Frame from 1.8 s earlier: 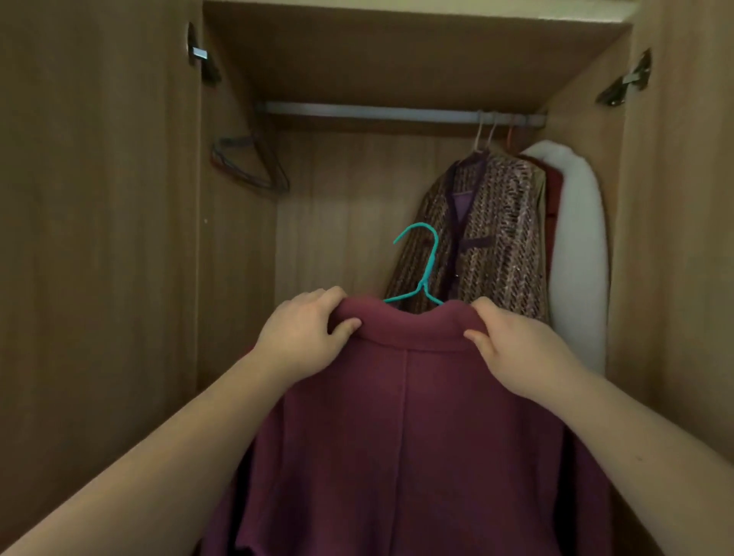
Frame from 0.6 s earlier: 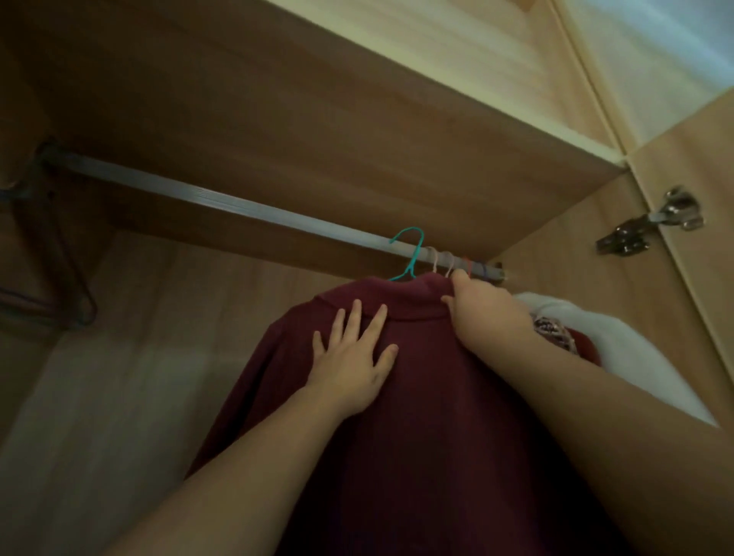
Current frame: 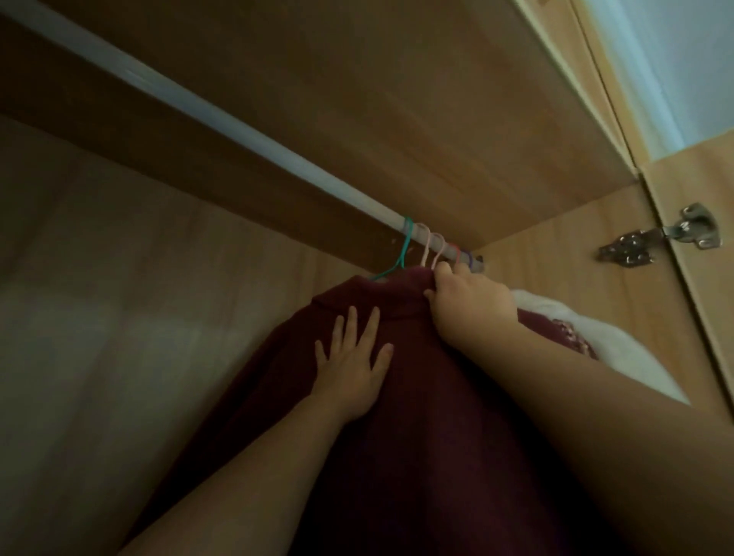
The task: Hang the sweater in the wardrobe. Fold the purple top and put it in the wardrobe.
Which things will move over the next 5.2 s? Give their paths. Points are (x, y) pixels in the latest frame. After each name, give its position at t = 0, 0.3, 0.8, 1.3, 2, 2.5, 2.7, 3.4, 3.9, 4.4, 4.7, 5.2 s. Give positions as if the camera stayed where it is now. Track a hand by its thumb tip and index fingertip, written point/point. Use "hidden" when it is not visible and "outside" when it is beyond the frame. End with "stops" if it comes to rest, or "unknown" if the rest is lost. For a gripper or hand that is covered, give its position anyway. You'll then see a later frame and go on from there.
maroon sweater on teal hanger: (407, 430) (403, 456) outside outside hidden hidden hidden hidden hidden hidden hidden hidden
left hand: (388, 343)/(376, 307) (384, 388)/(373, 340) outside unknown
right hand: (427, 290)/(443, 276) (449, 360)/(452, 307) outside unknown

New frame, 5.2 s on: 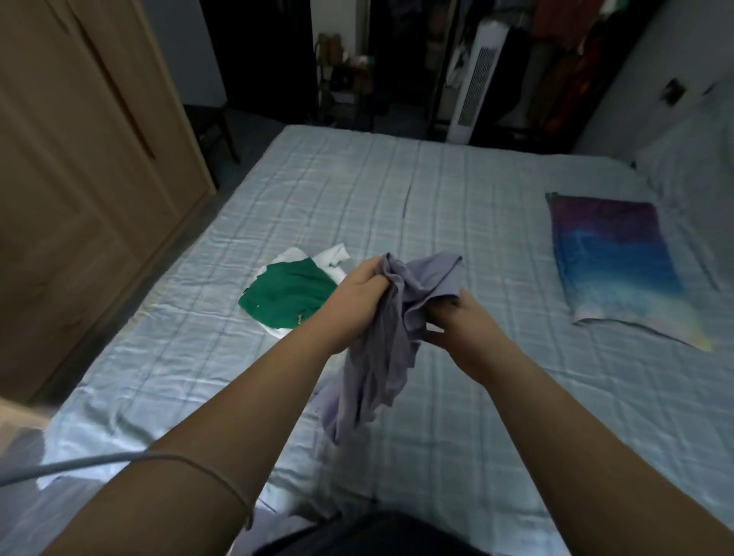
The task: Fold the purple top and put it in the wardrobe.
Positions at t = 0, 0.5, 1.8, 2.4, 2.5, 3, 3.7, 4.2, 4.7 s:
purple polo top: (384, 338) (435, 316) (420, 253) (413, 294) (421, 303) (447, 312) (455, 296) (439, 311) (375, 335)
left hand: (386, 276)/(401, 276) (368, 244)/(381, 244) (440, 117)/(451, 107) (376, 125)/(378, 126) (363, 147)/(359, 148) (324, 201)/(333, 198) (320, 147)/(361, 134) (298, 185)/(302, 191) (209, 174)/(199, 203)
right hand: (419, 297)/(415, 279) (494, 237)/(481, 241) (445, 258)/(454, 226) (479, 227)/(471, 221) (480, 229)/(477, 219) (514, 223)/(515, 222) (557, 214)/(574, 212) (549, 205)/(544, 217) (528, 240)/(527, 223)

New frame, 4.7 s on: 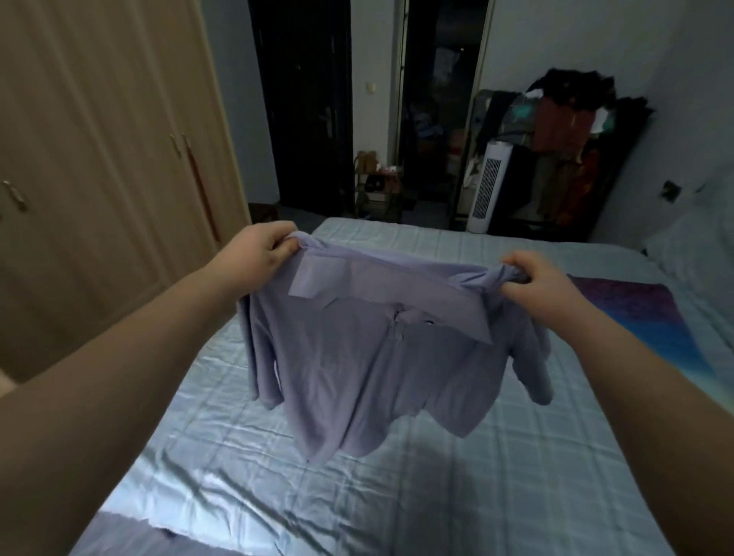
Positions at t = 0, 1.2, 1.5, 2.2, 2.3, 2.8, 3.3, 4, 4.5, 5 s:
purple polo top: (390, 350) (351, 475) (371, 488) (440, 513) (458, 494) (484, 426) (472, 431) (468, 424) (455, 406) (446, 398)
left hand: (294, 240)/(288, 254) (232, 310)/(229, 312) (249, 288)/(244, 317) (296, 312)/(288, 331) (328, 307)/(315, 326) (417, 315)/(403, 323) (425, 348)/(416, 355) (401, 365)/(396, 357) (386, 362)/(381, 358) (384, 350)/(381, 348)
right hand: (495, 285)/(493, 273) (577, 363)/(583, 396) (578, 398)/(611, 435) (727, 453)/outside (691, 409)/(704, 414) (572, 357)/(579, 364) (528, 378)/(533, 387) (514, 377)/(521, 376) (390, 388)/(394, 377) (382, 395)/(392, 380)

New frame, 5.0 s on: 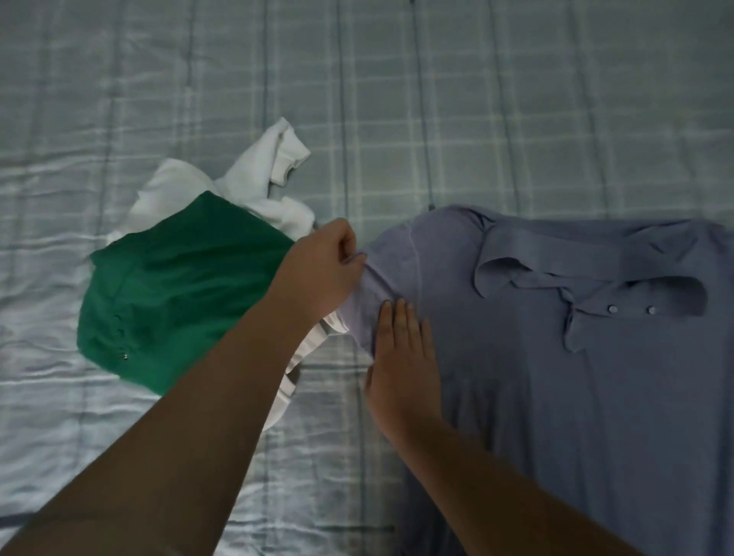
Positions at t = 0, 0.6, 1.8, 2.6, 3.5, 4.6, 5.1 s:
purple polo top: (568, 384) (615, 398) (609, 415) (693, 399) outside (612, 392) (610, 375)
left hand: (358, 257)/(346, 257) (493, 253)/(473, 246) (568, 383)/(555, 339) outside outside (714, 308)/(708, 271) (622, 294)/(619, 258)
right hand: (380, 361)/(393, 308) (452, 362)/(445, 344) (646, 374)/(645, 331) outside outside (687, 372)/(707, 332) (701, 282)/(671, 267)

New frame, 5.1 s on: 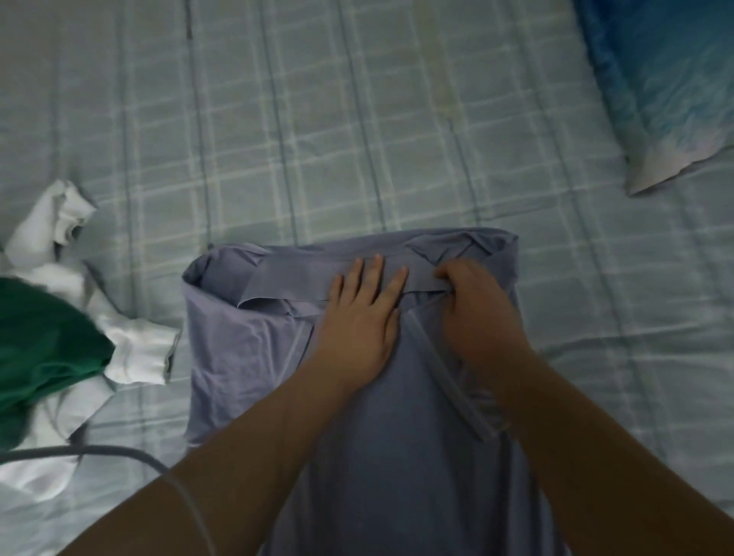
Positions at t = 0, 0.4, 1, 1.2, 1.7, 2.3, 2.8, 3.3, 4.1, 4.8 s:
purple polo top: (373, 401) (374, 408) (379, 423) (385, 428) (377, 427) (363, 506) outside outside outside (345, 476)
left hand: (395, 311)/(397, 271) (417, 325)/(418, 284) (438, 297)/(431, 292) (435, 304)/(430, 309) (398, 307)/(390, 301) outside outside outside outside (91, 384)/(102, 382)
right hand: (450, 292)/(438, 277) (475, 281)/(472, 286) (467, 298)/(474, 281) (468, 338)/(477, 297) (444, 345)/(457, 301) outside outside outside outside (580, 334)/(572, 325)

